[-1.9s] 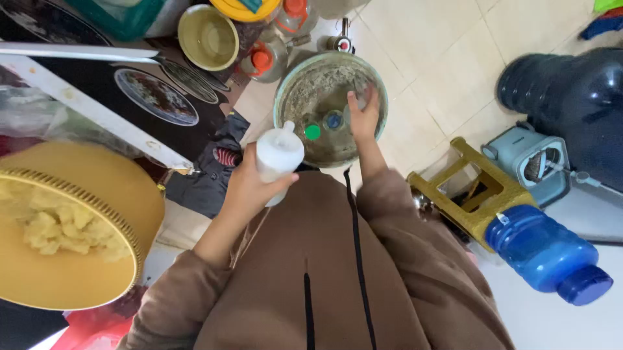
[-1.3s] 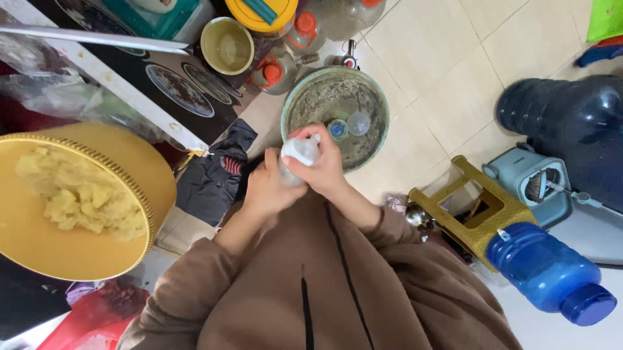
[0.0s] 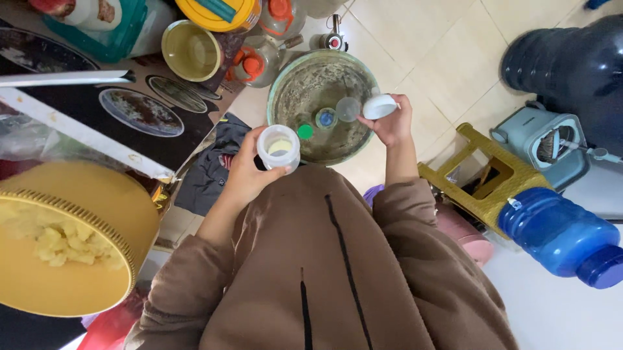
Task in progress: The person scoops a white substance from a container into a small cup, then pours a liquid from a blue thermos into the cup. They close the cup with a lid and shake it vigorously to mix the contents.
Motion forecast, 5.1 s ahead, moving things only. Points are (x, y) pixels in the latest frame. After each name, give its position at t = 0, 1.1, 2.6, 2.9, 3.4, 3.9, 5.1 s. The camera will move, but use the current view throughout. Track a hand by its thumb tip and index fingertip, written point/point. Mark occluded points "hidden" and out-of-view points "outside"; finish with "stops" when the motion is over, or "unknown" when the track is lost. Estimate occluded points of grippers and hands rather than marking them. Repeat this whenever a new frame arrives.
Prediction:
white bottle ring with nipple: (380, 106) (361, 128) (360, 105) (371, 110) (359, 110) (361, 85) (349, 120)
left hand: (290, 169)/(269, 127) (285, 169)/(267, 131) (283, 174)/(263, 139) (282, 175)/(263, 139) (289, 175)/(271, 140) (287, 174)/(269, 138) (286, 170)/(268, 136)
right hand: (391, 95)/(384, 98) (346, 106)/(360, 97) (365, 89)/(373, 84) (375, 104)/(382, 98) (365, 93)/(374, 95) (366, 96)/(373, 93) (339, 131)/(356, 100)

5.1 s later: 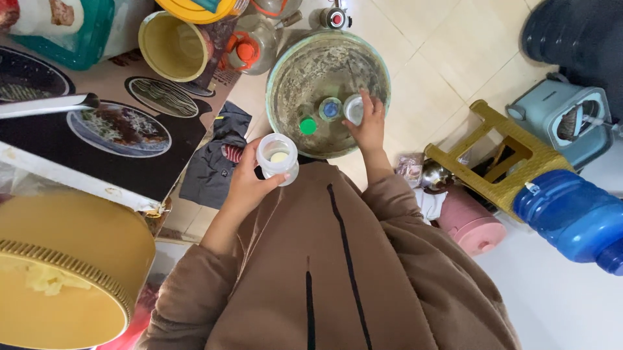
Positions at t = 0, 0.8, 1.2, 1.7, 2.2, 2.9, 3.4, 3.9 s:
white bottle ring with nipple: (355, 110) (354, 137) (367, 118) (370, 107) (359, 124) (354, 98) stops
right hand: (344, 123)/(363, 88) (371, 116)/(373, 124) (363, 117)/(380, 127) (377, 113)/(380, 104) (369, 122)/(369, 120) (357, 103)/(374, 93) (374, 93)/(380, 92) (376, 96)/(380, 96)

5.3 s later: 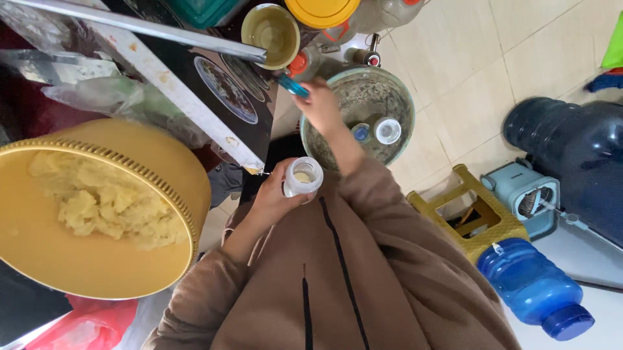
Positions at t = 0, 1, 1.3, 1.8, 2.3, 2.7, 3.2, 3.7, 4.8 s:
translucent baby bottle: (303, 179) (296, 181) (296, 182) (300, 184) (305, 182) (312, 178) (311, 171) (302, 168) (327, 70)
round yellow container lid: (321, 10) outside outside outside (384, 66) (359, 93) (358, 100) stops
left hand: (313, 196)/(297, 159) (303, 200)/(289, 163) (303, 201)/(289, 165) (313, 203)/(294, 162) (317, 201)/(299, 160) (323, 197)/(305, 160) (318, 188)/(305, 154) (311, 186)/(295, 152) (343, 91)/(304, 57)
right hand: (292, 97)/(296, 89) outside outside outside (369, 91)/(382, 91) (339, 114)/(350, 113) outside outside outside

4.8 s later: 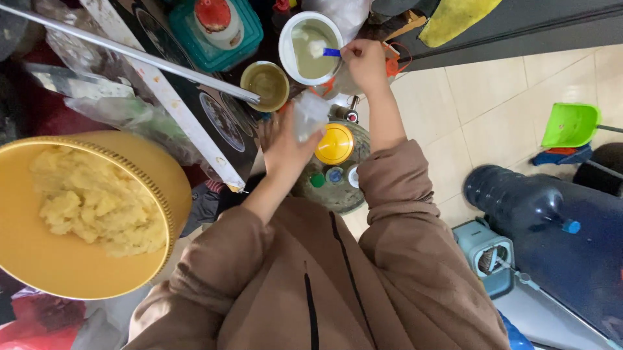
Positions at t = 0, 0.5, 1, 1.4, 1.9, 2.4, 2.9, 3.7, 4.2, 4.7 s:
translucent baby bottle: (310, 115) (301, 93) (304, 88) (311, 70) (321, 54) (321, 57) (316, 60) (320, 61) (285, 96) (285, 99)
blue measuring scoop: (325, 51) (327, 53) (330, 55) (333, 52) (344, 33) (338, 50) (352, 46) (343, 63) (324, 46) hidden
left hand: (321, 133)/(291, 102) (315, 108)/(284, 79) (316, 104)/(285, 71) (320, 91)/(291, 55) (331, 75)/(300, 33) (331, 77)/(304, 39) (323, 82)/(294, 43) (334, 82)/(301, 44) (307, 112)/(269, 80) (302, 111)/(262, 85)
right hand: (344, 51)/(339, 52) (348, 54)/(341, 55) (352, 61)/(347, 62) (355, 56)/(350, 57) (360, 61)/(361, 65) (351, 88)/(350, 79) (376, 64)/(374, 73) (361, 90)/(361, 94) (334, 59)/(335, 63) (321, 71)/(320, 64)

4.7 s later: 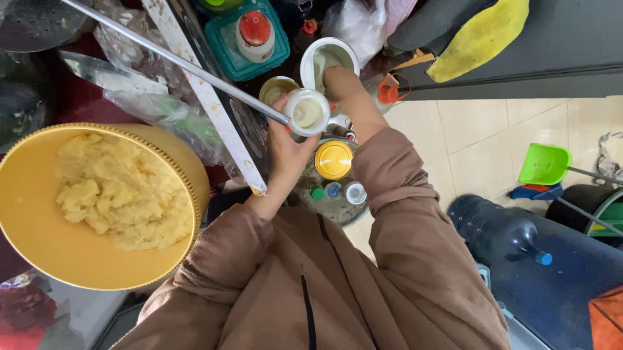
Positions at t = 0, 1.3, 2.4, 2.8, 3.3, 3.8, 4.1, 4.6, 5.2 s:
translucent baby bottle: (306, 113) (339, 83) (319, 100) (308, 128) (305, 125) (321, 100) (339, 87) (344, 82) (310, 100)
blue measuring scoop: hidden (358, 71) (366, 68) (319, 60) (325, 86) (356, 81) (359, 83) (356, 86) (346, 76)
left hand: (320, 126)/(287, 98) (346, 103)/(324, 64) (336, 118)/(303, 89) (324, 143)/(291, 116) (319, 141)/(292, 114) (329, 119)/(308, 86) (343, 106)/(326, 68) (348, 102)/(330, 68) (326, 118)/(291, 89)
right hand: (331, 91)/(331, 85) (373, 90)/(374, 91) (387, 85)/(385, 84) (329, 75)/(328, 74) (339, 81)/(339, 83) (379, 92)/(375, 92) (371, 112)/(370, 110) (364, 122)/(364, 116) (366, 86)/(360, 86)

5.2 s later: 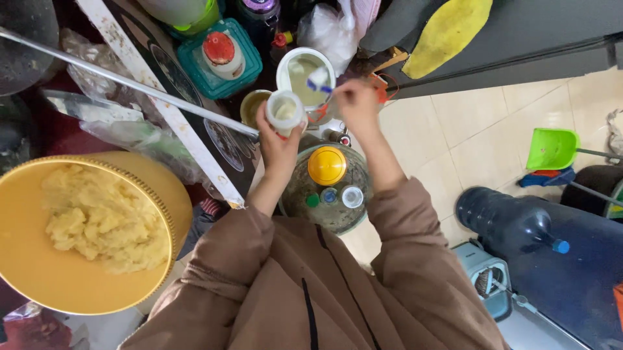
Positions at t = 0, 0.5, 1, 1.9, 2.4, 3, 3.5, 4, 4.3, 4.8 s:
translucent baby bottle: (284, 112) (278, 119) (278, 118) (318, 91) (310, 96) (297, 140) (296, 164) (293, 174) (294, 181) (291, 203)
round yellow container lid: (326, 166) (326, 166) (326, 166) (326, 166) (326, 166) (326, 166) (325, 164) (331, 164) (359, 118) (304, 79)
blue measuring scoop: (319, 85) (313, 89) (308, 93) (331, 91) (328, 95) (300, 83) (300, 83) (300, 83) (300, 83) hidden
left hand: (302, 128)/(264, 103) (295, 132)/(259, 108) (295, 132)/(259, 107) (328, 106)/(300, 74) (319, 114)/(292, 82) (309, 155)/(282, 129) (307, 178)/(282, 149) (304, 188)/(282, 160) (303, 196)/(282, 166) (298, 219)/(281, 187)
right hand: (339, 92)/(333, 92) (317, 90)/(314, 94) (323, 91)/(320, 90) (343, 129)/(341, 123) (342, 124)/(339, 125) (349, 90)/(349, 80) (343, 157)/(346, 164) (351, 158)/(353, 160) (364, 128)/(369, 127) (284, 114)/(291, 87)

